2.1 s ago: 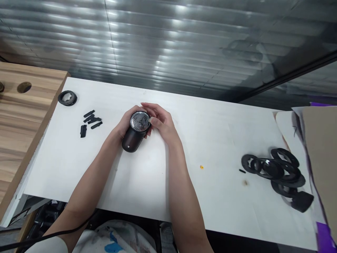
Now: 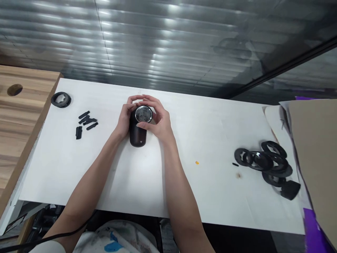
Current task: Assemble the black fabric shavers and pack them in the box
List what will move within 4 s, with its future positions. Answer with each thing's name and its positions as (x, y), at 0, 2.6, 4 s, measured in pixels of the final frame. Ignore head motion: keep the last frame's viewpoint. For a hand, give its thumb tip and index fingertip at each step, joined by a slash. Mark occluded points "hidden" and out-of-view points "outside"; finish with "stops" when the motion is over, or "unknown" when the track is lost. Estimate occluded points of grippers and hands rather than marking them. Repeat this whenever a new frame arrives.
black fabric shaver: (140, 126) (145, 115) (148, 116)
left hand: (136, 101)/(141, 100) (153, 119)/(153, 104) (158, 112)/(152, 103)
right hand: (137, 125)/(139, 104) (204, 121)/(205, 117) (196, 125)/(201, 116)

